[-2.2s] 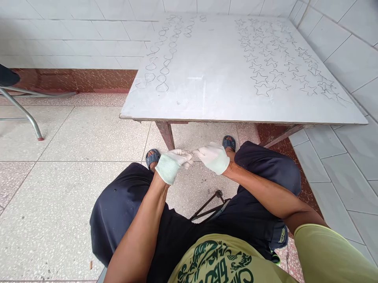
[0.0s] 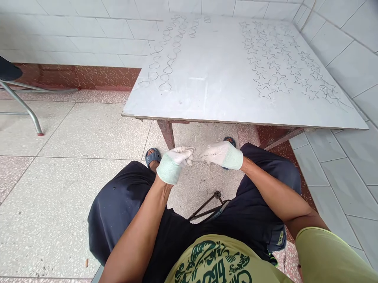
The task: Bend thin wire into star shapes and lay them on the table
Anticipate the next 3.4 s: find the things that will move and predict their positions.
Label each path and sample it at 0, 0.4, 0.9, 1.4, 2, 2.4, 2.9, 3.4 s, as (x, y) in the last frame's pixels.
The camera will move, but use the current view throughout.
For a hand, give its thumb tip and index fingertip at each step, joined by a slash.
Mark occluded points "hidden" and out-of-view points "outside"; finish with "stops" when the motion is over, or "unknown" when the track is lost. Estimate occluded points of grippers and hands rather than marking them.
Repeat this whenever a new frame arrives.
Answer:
left hand: (196, 152)/(190, 156) (200, 152)/(195, 156) (198, 151)/(198, 150) (197, 150)/(194, 154) (196, 147)/(193, 151) (197, 149)/(194, 153) (197, 149)/(196, 153) (196, 150)/(190, 154)

